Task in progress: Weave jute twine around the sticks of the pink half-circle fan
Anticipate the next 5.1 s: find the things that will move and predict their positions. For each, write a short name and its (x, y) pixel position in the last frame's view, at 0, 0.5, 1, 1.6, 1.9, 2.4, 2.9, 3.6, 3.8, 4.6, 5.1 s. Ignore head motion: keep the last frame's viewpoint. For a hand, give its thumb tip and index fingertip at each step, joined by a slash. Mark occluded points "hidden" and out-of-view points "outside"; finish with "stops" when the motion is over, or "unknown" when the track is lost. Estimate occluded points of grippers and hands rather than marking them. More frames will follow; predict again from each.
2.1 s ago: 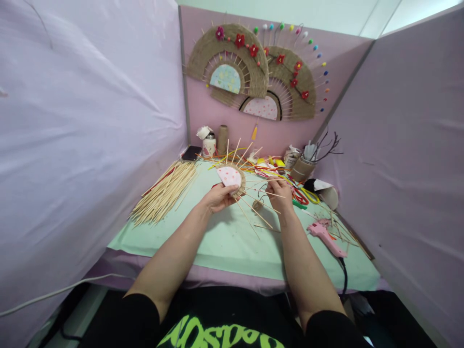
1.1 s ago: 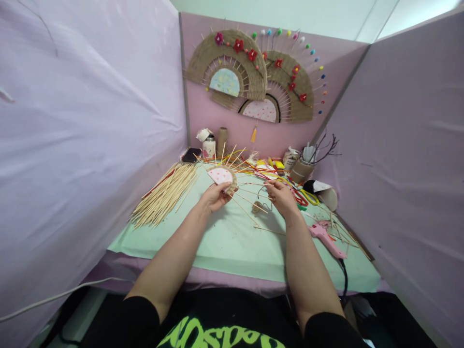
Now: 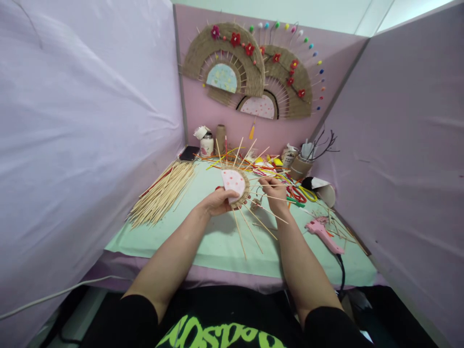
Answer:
pink half-circle fan with sticks: (236, 184) (237, 182) (222, 173) (224, 174) (228, 175) (240, 188) (241, 189) (225, 177) (226, 179) (251, 200) (247, 204)
small bundle of jute twine: (256, 203) (256, 203) (256, 204) (261, 205) (262, 206) (261, 205) (262, 206) (262, 205) (265, 202) (269, 200) (269, 201)
left hand: (241, 196)/(245, 190) (240, 196)/(245, 189) (228, 182)/(230, 174) (226, 184)/(231, 178) (226, 187)/(235, 181) (240, 196)/(249, 194) (240, 198)/(250, 191) (227, 183)/(235, 175) (228, 185)/(236, 178) (245, 209)/(258, 205) (248, 207)/(259, 204)
right hand: (260, 179)/(260, 182) (260, 179)/(260, 182) (262, 181)/(263, 176) (274, 178)/(276, 174) (264, 180)/(264, 180) (263, 177)/(263, 181) (265, 176)/(265, 179) (275, 175)/(275, 173) (279, 175)/(281, 172) (267, 176)/(268, 176) (263, 178)/(263, 177)

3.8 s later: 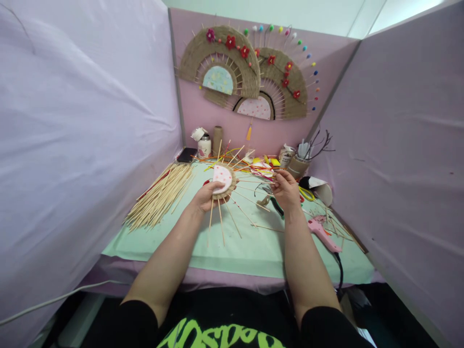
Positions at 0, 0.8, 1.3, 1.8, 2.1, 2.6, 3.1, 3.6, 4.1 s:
pink half-circle fan with sticks: (224, 180) (249, 201) (245, 205) (244, 207) (234, 196) (236, 200) (243, 210) (244, 211) (245, 213)
small bundle of jute twine: (263, 202) (266, 201) (267, 202) (268, 203) (268, 203) (271, 211) stops
left hand: (225, 186)/(233, 179) (243, 210)/(255, 205) (246, 208)/(256, 205) (244, 212)/(257, 206) (235, 198)/(247, 192) (236, 202)/(249, 199) (243, 213)/(256, 209) (244, 215)/(257, 209) (246, 217)/(259, 209)
right hand: (276, 175)/(278, 172) (265, 177)/(266, 176) (260, 178)/(261, 178) (261, 177)/(262, 176) (269, 175)/(271, 173) (290, 173)/(295, 170) (258, 178)/(259, 173) (263, 176)/(267, 170) (295, 169)/(295, 168)

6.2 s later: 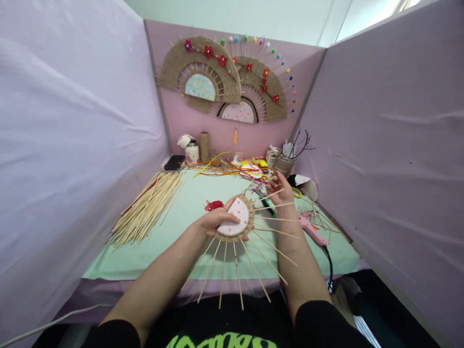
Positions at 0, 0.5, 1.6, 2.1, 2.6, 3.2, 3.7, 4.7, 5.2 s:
pink half-circle fan with sticks: (238, 218) (225, 199) (221, 199) (230, 211) (220, 197) (216, 195) (217, 194) (210, 191) (209, 191)
left hand: (240, 224)/(244, 195) (229, 202)/(219, 176) (223, 196)/(217, 178) (234, 208)/(235, 190) (221, 192)/(215, 177) (215, 189)/(209, 175) (217, 190)/(211, 175) (209, 184)/(203, 175) (207, 184)/(210, 178)
right hand: (277, 171)/(277, 174) (245, 198)/(244, 195) (259, 180)/(261, 186) (274, 169)/(272, 177) unknown

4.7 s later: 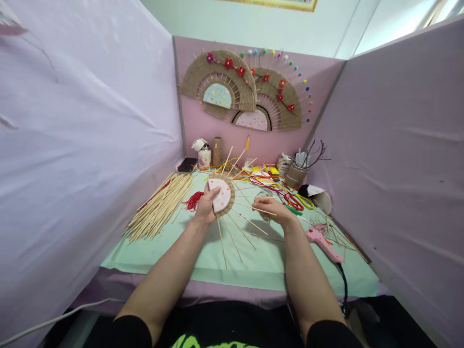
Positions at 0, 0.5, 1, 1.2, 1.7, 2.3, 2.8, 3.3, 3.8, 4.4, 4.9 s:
pink half-circle fan with sticks: (222, 194) (221, 194) (221, 194) (220, 193) (222, 196) (216, 192) (217, 192) (214, 191) (215, 192) (207, 189) (211, 190)
small bundle of jute twine: (264, 216) (262, 218) (263, 218) (265, 215) (266, 214) (256, 219) (257, 221) (259, 220) (264, 211) (249, 222) (252, 228)
left hand: (222, 188)/(216, 178) (219, 187)/(223, 182) (223, 190)/(221, 182) (223, 189)/(219, 182) (226, 191)/(218, 180) (219, 186)/(219, 184) (218, 186)/(226, 182) (214, 185)/(218, 182) (217, 185)/(215, 180) (207, 183)/(210, 179) (216, 191)/(216, 180)
right hand: (253, 204)/(255, 209) (251, 212)/(252, 217) (254, 209)/(255, 214) (263, 198)/(262, 197) (279, 184)/(279, 183) (241, 213)/(242, 219) (243, 215)/(242, 219) (249, 210)/(247, 213) (272, 185)/(271, 184) (234, 216)/(234, 221) (232, 218)/(232, 223)

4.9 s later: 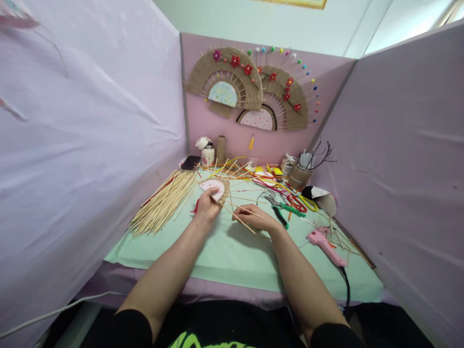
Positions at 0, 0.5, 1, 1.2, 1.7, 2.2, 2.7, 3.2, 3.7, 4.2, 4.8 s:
pink half-circle fan with sticks: (215, 189) (218, 188) (218, 185) (218, 185) (213, 183) (213, 183) (208, 181) (216, 184) (217, 183) (216, 181) (208, 179)
small bundle of jute twine: (255, 228) (256, 226) (257, 226) (257, 225) (257, 222) (263, 216) (261, 219) (254, 230) (255, 231) (256, 229) (262, 211)
left hand: (220, 189)/(219, 179) (225, 188)/(224, 179) (228, 191)/(228, 178) (227, 190)/(228, 178) (223, 186)/(223, 176) (222, 186)/(220, 174) (218, 184)/(216, 173) (225, 186)/(225, 178) (230, 190)/(227, 178) (229, 187)/(227, 184) (222, 183)/(217, 180)
right hand: (235, 217)/(235, 222) (236, 216)/(237, 220) (240, 213)/(240, 217) (241, 211)/(242, 216) (248, 206)/(247, 209) (267, 190)/(266, 189) (253, 199)/(253, 199) (233, 216)/(230, 219) (234, 215)/(232, 218) (235, 215)/(233, 217) (262, 191)/(260, 191)

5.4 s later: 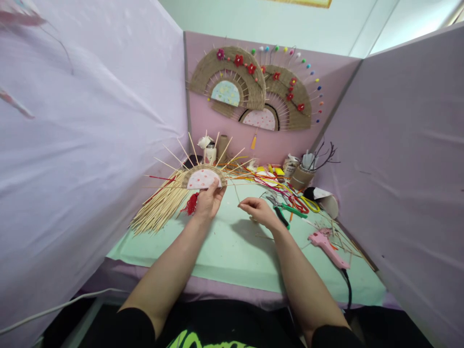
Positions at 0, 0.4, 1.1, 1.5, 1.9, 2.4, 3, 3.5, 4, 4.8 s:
pink half-circle fan with sticks: (204, 179) (215, 181) (224, 185) (212, 179) (208, 177) (200, 177) (191, 174) (203, 176) (225, 184) (224, 185)
small bundle of jute twine: (255, 219) (250, 227) (261, 213) (261, 207) (261, 197) (285, 192) (307, 195) (257, 209) (244, 210) (250, 212)
left hand: (219, 179)/(214, 176) (227, 184)/(225, 180) (235, 192)/(235, 187) (223, 183)/(223, 180) (216, 183)/(218, 175) (208, 178)/(208, 169) (198, 175)/(199, 167) (213, 179)/(214, 172) (236, 193)/(238, 188) (234, 193)/(236, 190)
right hand: (239, 206)/(240, 209) (231, 217)/(232, 222) (255, 189)/(254, 193) (256, 195)/(257, 192) (264, 194)/(263, 195) (288, 188)/(286, 190) (329, 191)/(322, 188) (256, 205)/(250, 196) (256, 200)/(250, 186) (249, 200)/(248, 203)

